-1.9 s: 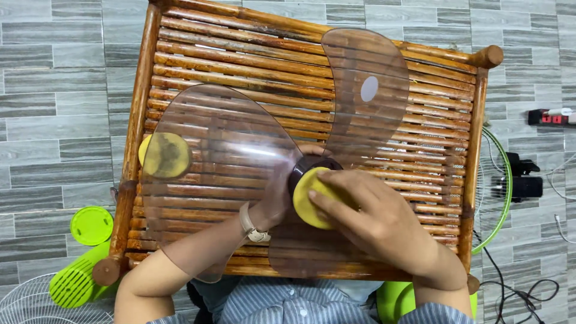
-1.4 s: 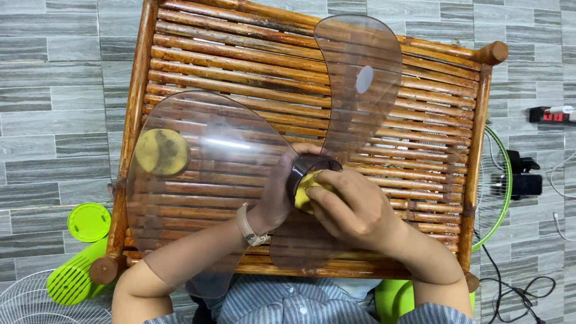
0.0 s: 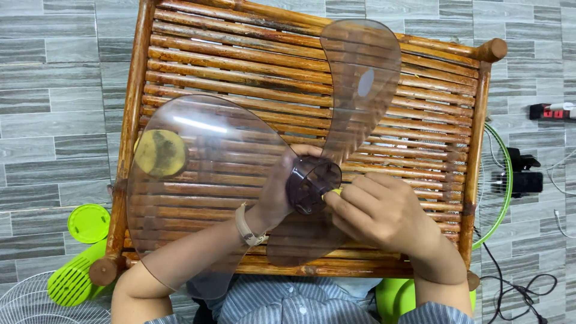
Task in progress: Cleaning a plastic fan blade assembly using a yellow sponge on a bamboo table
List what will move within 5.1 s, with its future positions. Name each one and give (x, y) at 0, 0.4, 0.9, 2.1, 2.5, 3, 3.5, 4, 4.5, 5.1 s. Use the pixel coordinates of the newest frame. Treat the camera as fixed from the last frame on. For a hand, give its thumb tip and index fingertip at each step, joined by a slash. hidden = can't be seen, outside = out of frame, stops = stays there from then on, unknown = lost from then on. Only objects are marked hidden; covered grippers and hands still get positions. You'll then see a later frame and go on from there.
clean round yellow sponge: (337, 193) (336, 202) (348, 198) (346, 216) (349, 220) (350, 216) (357, 214) (364, 216) (363, 216) (353, 213)
left hand: (282, 156)/(312, 153) (288, 166)/(327, 163) (281, 154)/(315, 153) (290, 169)/(323, 162) (287, 166)/(318, 160) (291, 159)/(326, 156) (294, 157)/(328, 154) (293, 154)/(327, 153) stops
right hand: (330, 204)/(331, 200) (334, 213)/(329, 205) (344, 211)/(343, 204) (325, 223)/(336, 217) (323, 214)/(330, 208) (329, 207)/(333, 201) (336, 202)/(340, 198) (340, 201)/(348, 204) (341, 202)/(346, 202) (335, 212)/(342, 203)

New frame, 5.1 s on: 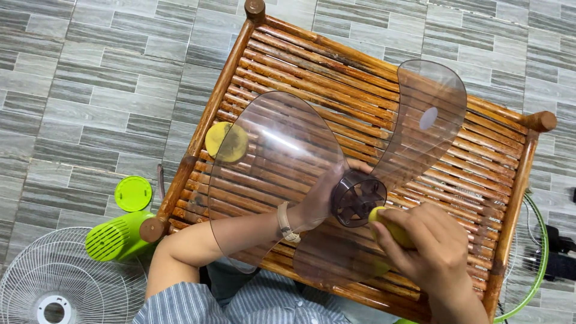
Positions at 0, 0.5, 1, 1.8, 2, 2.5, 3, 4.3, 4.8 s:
clean round yellow sponge: (392, 226) (380, 220) (381, 226) (392, 230) (398, 223) (432, 240) hidden hidden hidden
right hand: (375, 221)/(383, 216) (366, 223)/(375, 213) (370, 220)/(374, 214) (384, 229)/(384, 218) (398, 226)/(399, 216) (442, 228)/(425, 226) (440, 242)/(427, 244) (483, 269)/(473, 277) (483, 285)/(475, 289)

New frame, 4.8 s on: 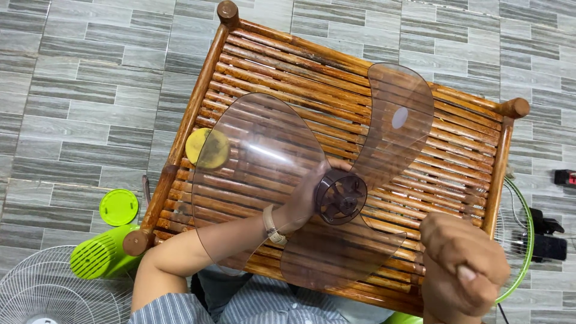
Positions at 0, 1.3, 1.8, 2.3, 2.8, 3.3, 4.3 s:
clean round yellow sponge: hidden (448, 245) (424, 225) (403, 212) (386, 217) (357, 202) (354, 204)
left hand: (322, 163)/(350, 170) (322, 163)/(347, 169) (321, 159)/(348, 168) (322, 161)/(348, 168) (320, 160)/(347, 167) (319, 156)/(342, 160) (315, 159)/(340, 161)
right hand: (457, 272)/(451, 276) (419, 244)/(444, 234) (415, 231)/(421, 208) (393, 220)/(381, 212) (375, 223)/(366, 204) (368, 201)/(358, 196) (349, 198)/(345, 196)

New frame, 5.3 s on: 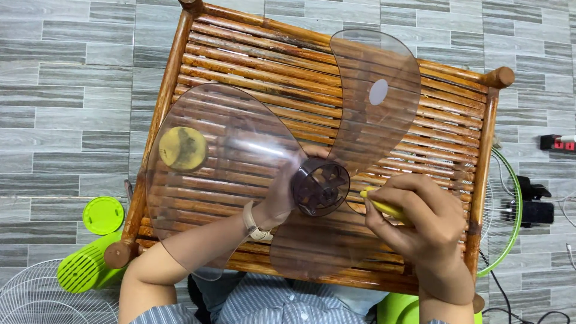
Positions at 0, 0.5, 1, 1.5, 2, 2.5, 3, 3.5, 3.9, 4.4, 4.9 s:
clean round yellow sponge: (383, 205) (381, 197) (331, 187) (331, 192) (337, 191) (337, 195) (333, 196) (337, 199) (337, 195) (339, 194) hidden
left hand: (297, 152)/(329, 151) (306, 147)/(330, 150) (311, 151)/(339, 158) (309, 150)/(332, 153) (315, 153)/(338, 154) (312, 153)/(343, 162) (304, 151)/(338, 157) (307, 150)/(336, 154) (306, 150)/(333, 153) (307, 151)/(334, 155) (315, 155)/(334, 159)
right hand: (368, 196)/(372, 197) (365, 191)/(366, 190) (334, 191)/(328, 184) (330, 199)/(334, 192) (332, 199)/(336, 190) (332, 201)/(342, 196) (324, 202)/(330, 194) (330, 205)/(338, 198) (338, 207)/(339, 191) (336, 203)/(341, 194) (340, 207)/(336, 202)

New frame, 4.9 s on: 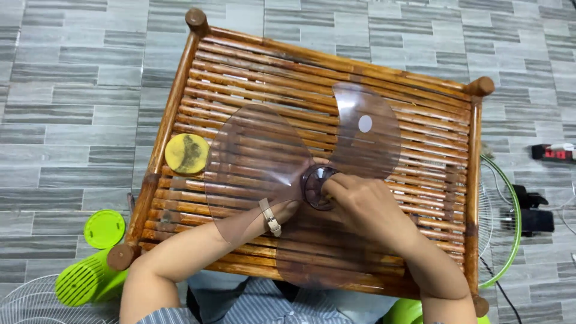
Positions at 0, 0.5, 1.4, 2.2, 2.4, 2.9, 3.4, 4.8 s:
translucent plastic fan blade assembly: (322, 186) (330, 176) (332, 157) (315, 165) (315, 166) (329, 183) (321, 160) (265, 115)
clean round yellow sponge: hidden hidden (427, 259) (409, 249) (404, 253) (405, 257) (462, 238) (515, 179)
left hand: (311, 160)/(329, 165) (327, 149)/(334, 161) (319, 153)/(324, 137) (302, 149)/(329, 151) (301, 150)/(327, 152) (297, 157)/(322, 168) (289, 154)/(324, 147) (233, 107)/(269, 76)
right hand: (333, 202)/(329, 197) (328, 194)/(329, 186) (416, 251)/(423, 245) (396, 243)/(404, 236) (390, 246)/(398, 240) (392, 247)/(400, 242) (445, 234)/(462, 219) (491, 164)/(510, 158)

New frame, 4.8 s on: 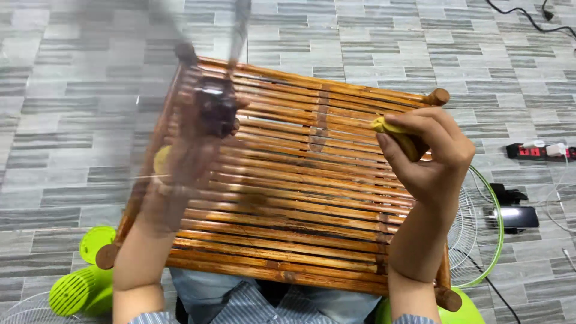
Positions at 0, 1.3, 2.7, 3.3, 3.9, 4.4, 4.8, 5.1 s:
translucent plastic fan blade assembly: (214, 106) (332, 163) (290, 196) (293, 197) (295, 199) (293, 200) (290, 199) (295, 199)
clean round yellow sponge: (398, 137) hidden (294, 183) (283, 185) (287, 187) (307, 184) (284, 187) (284, 190)
left hand: (182, 96)/(219, 78) (207, 190)/(215, 160) (283, 164)/(301, 173) (284, 169)/(307, 171) (286, 171)/(304, 176) (282, 170)/(306, 174) stops
right hand: (381, 128)/(391, 120) (353, 147)/(345, 141) (293, 190)/(289, 180) (284, 191)/(284, 189) (290, 189)/(286, 187) (302, 192)/(304, 183) (289, 190)/(291, 193) (289, 193)/(290, 194)

